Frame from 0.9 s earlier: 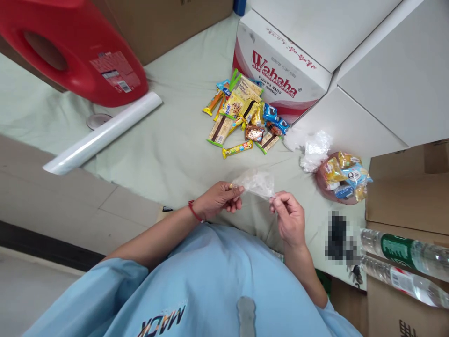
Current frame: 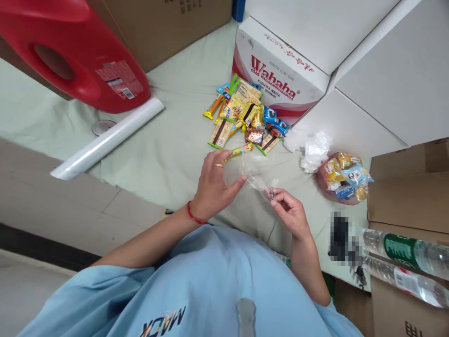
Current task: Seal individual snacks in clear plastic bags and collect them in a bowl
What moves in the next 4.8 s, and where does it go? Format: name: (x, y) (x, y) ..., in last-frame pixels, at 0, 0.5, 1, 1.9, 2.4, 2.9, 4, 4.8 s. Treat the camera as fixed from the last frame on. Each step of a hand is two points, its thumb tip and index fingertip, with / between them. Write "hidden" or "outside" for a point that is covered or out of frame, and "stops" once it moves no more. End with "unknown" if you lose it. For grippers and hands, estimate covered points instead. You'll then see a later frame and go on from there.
clear plastic wrap sheet: (257, 178) (259, 195) (257, 185) (236, 183) (237, 189) (233, 193) (244, 200) (242, 197)
left hand: (246, 176)/(234, 153) (262, 180)/(286, 181) (246, 176)/(250, 175) (216, 168)/(215, 176) (215, 174)/(214, 180) (190, 174)/(189, 173) (214, 209)/(223, 190) (228, 180)/(236, 167)
right hand: (272, 202)/(273, 207) (261, 216)/(259, 222) (269, 215)/(265, 216) (277, 211)/(275, 203) (259, 185)/(256, 185) (273, 183)/(273, 187) (252, 167)/(251, 157) (267, 192)/(261, 190)

